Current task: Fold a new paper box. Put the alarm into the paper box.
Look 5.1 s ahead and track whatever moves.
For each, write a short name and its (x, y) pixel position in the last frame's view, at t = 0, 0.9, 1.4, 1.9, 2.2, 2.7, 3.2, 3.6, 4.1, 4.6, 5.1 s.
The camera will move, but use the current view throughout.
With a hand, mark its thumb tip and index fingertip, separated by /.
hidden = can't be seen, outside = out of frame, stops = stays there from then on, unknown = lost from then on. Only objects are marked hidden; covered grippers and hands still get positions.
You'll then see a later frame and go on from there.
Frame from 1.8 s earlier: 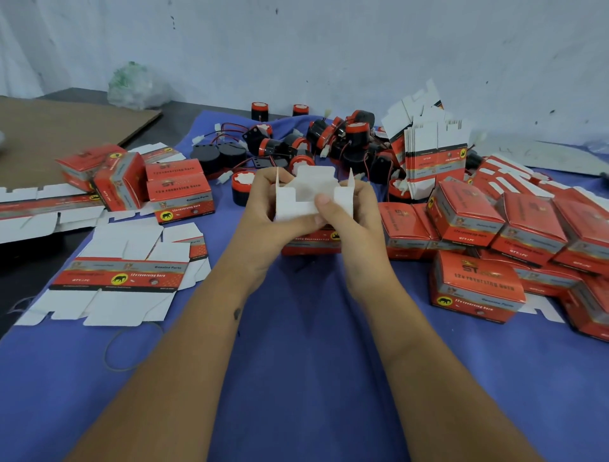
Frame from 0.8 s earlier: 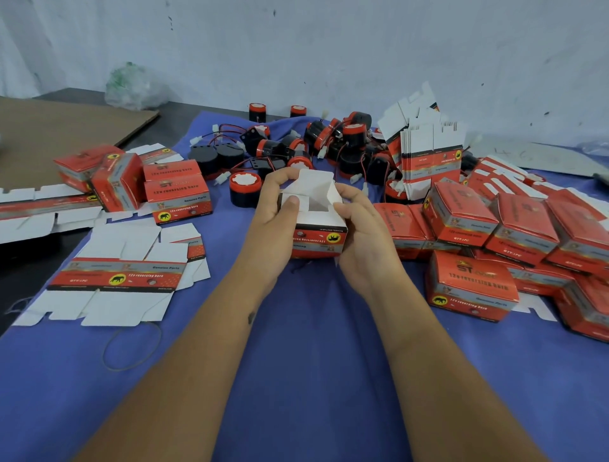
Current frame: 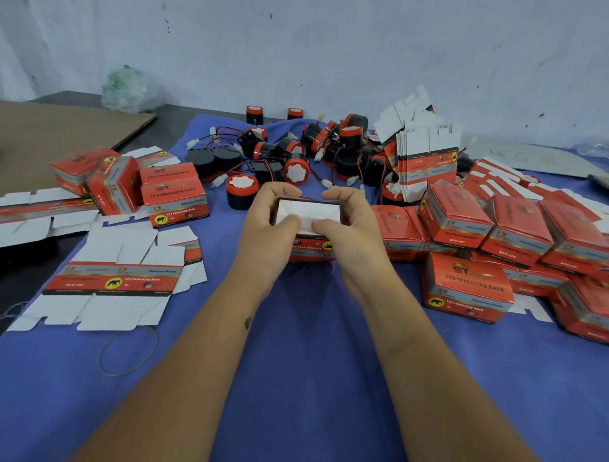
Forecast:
red paper box: (308, 227) (193, 177) (202, 174) (268, 194) (285, 200) (286, 207) (291, 233) (298, 228) (292, 219) (292, 203) (299, 223)
black and red alarm: (241, 191) (241, 191) (241, 201) (312, 185) (292, 209) (276, 217) (282, 224) (282, 221) (276, 220) (273, 221) (289, 220)
left hand: (293, 222)/(303, 193) (220, 181)/(170, 179) (212, 176)/(191, 180) (277, 224)/(254, 198) (281, 238)/(272, 203) (284, 223)/(282, 196) (271, 199)/(264, 192) (299, 211)/(290, 204) (297, 215)/(294, 213) (290, 226)/(287, 206) (306, 223)/(301, 193)
right hand: (313, 226)/(320, 197) (274, 191)/(277, 162) (221, 209)/(235, 190) (299, 206)/(319, 163) (279, 228)/(294, 187) (282, 215)/(281, 227) (337, 198)/(353, 189) (333, 180)/(326, 176) (302, 192)/(282, 216) (284, 203)/(271, 214) (312, 198)/(308, 184)

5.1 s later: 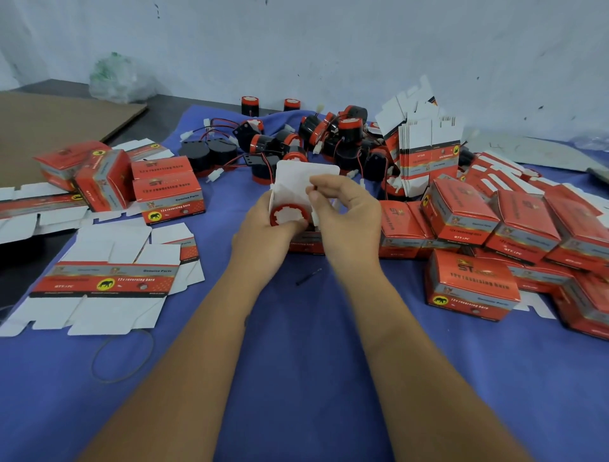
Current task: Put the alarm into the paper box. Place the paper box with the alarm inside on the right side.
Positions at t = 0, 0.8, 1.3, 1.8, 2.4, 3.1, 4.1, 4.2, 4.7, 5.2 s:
red paper box: (299, 219) (300, 214) (302, 220) (294, 230) (294, 223) (296, 224) (260, 207) (235, 199) (208, 186) (208, 186)
black and red alarm: (288, 216) (287, 217) (301, 213) hidden hidden hidden hidden hidden hidden hidden
red paper box: (105, 281) (105, 281) (105, 281) (105, 281) (105, 281) (105, 281) (105, 281) (105, 281) (105, 281) (210, 272)
left hand: (307, 220)/(301, 189) (306, 213)/(299, 190) (284, 212)/(286, 188) (253, 212)/(277, 198) (281, 223)/(284, 195) (277, 218)/(289, 205) (221, 189)/(224, 176) (193, 190)/(191, 178) (156, 191)/(159, 177) (200, 177)/(220, 186)
right hand: (313, 193)/(309, 179) (317, 222)/(303, 203) (319, 214)/(339, 174) (324, 213)/(311, 207) (305, 229)/(305, 198) (311, 221)/(310, 218) (261, 218)/(277, 204) (236, 207)/(251, 194) (228, 214)/(212, 183) (228, 253)/(254, 259)

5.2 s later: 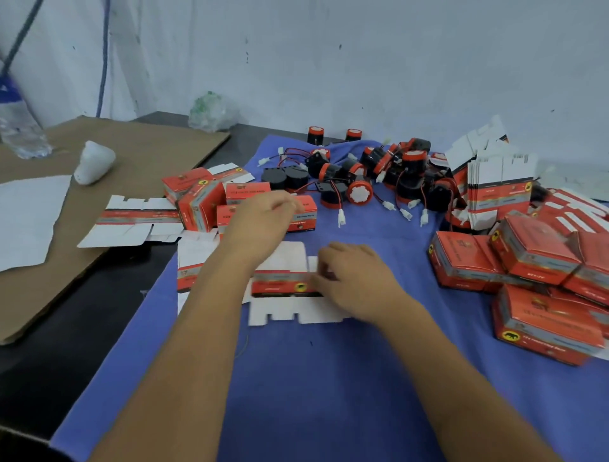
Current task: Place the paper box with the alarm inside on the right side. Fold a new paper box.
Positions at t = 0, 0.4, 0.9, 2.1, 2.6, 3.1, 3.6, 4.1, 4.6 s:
red paper box: (290, 283) (332, 264) (366, 232) (394, 230) (383, 239) (385, 240) (384, 241) (382, 248) (379, 243)
left hand: (290, 203)/(306, 211) (321, 226)/(314, 201) (332, 206)/(349, 201) (392, 241)/(378, 219) (371, 223)/(378, 201) (351, 200)/(374, 185) (359, 222)/(372, 195) (359, 219)/(371, 227) (364, 237)/(370, 213)
right hand: (306, 269)/(326, 276) (345, 300)/(349, 252) (400, 253)/(387, 241) (418, 222)/(418, 200) (393, 228)/(388, 215) (393, 239)/(397, 221) (391, 231)/(390, 212) (391, 240)/(393, 226) (386, 241)/(389, 214)

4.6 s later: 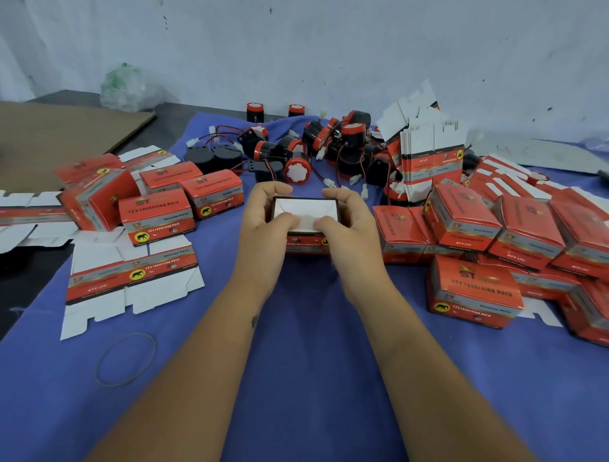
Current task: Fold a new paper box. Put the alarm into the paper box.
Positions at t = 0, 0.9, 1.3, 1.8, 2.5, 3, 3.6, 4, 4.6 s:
red paper box: (305, 224) (258, 150) (251, 159) (260, 165) (248, 178) (264, 185) (300, 203) (297, 200) (296, 199)
black and red alarm: hidden (372, 116) (372, 120) (332, 164) (296, 227) (308, 186) (290, 210) stops
left hand: (293, 218)/(295, 190) (276, 165)/(249, 162) (256, 167)/(239, 165) (264, 172)/(244, 173) (248, 188)/(238, 189) (282, 215)/(252, 185) (289, 245)/(287, 199) stops
right hand: (317, 220)/(318, 191) (312, 143)/(316, 130) (367, 125)/(383, 122) (305, 189)/(308, 185) (283, 235)/(299, 220) (296, 207)/(328, 169) (292, 233)/(294, 208) (293, 235)/(295, 220) (299, 225)/(302, 216)

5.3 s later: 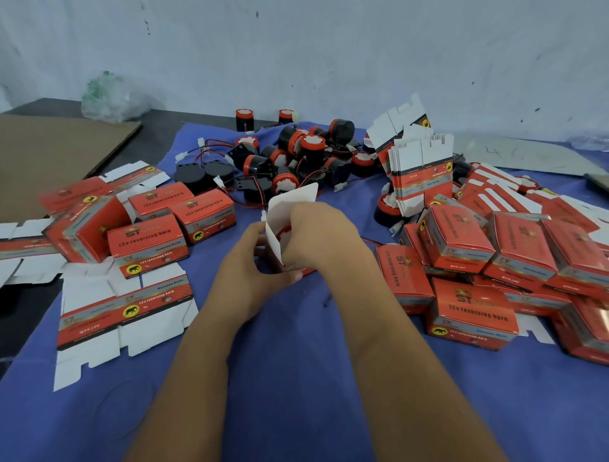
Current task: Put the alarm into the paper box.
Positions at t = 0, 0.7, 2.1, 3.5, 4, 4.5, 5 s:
red paper box: (282, 229) (272, 226) (290, 241) (295, 241) (295, 240) (293, 244) (291, 258)
black and red alarm: (284, 234) (288, 207) (282, 244) (283, 246) (283, 247) (291, 244) hidden
left hand: (299, 276)/(282, 228) (283, 261)/(277, 222) (272, 250)/(266, 216) (290, 240)/(276, 223) (296, 240)/(279, 224) (275, 241)/(283, 221) (267, 240)/(277, 224)
right hand: (293, 250)/(285, 234) (290, 235)/(293, 178) (309, 232)/(316, 217) (320, 234)/(322, 214) (314, 246)/(304, 230) (304, 242)/(299, 232) (322, 245)/(303, 235)

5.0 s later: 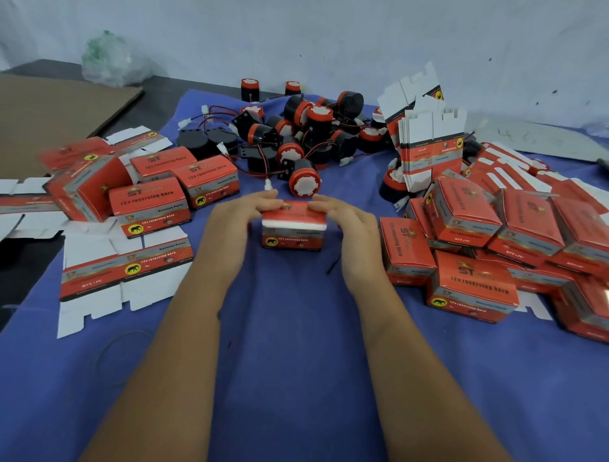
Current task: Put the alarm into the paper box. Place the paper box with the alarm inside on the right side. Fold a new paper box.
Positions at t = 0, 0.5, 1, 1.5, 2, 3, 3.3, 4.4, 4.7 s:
red paper box: (294, 226) (295, 218) (298, 219) (301, 218) (327, 201) (484, 194) (440, 208) (433, 213) (433, 213)
red paper box: (128, 268) (128, 268) (128, 268) (128, 268) (128, 268) (128, 268) (128, 268) (305, 224) (305, 215)
left hand: (271, 207)/(281, 192) (282, 214)/(296, 193) (283, 217)/(291, 201) (289, 231)/(292, 216) (298, 221)/(304, 176) (371, 236)/(371, 215) (251, 226)/(248, 214) (301, 238)/(290, 209) (315, 246)/(283, 187)
right hand: (326, 214)/(307, 202) (307, 221)/(309, 195) (311, 219)/(310, 220) (319, 218)/(308, 209) (314, 216)/(341, 181) (458, 225)/(488, 194) (434, 225)/(456, 207) (325, 224)/(350, 191) (309, 237)/(336, 185)

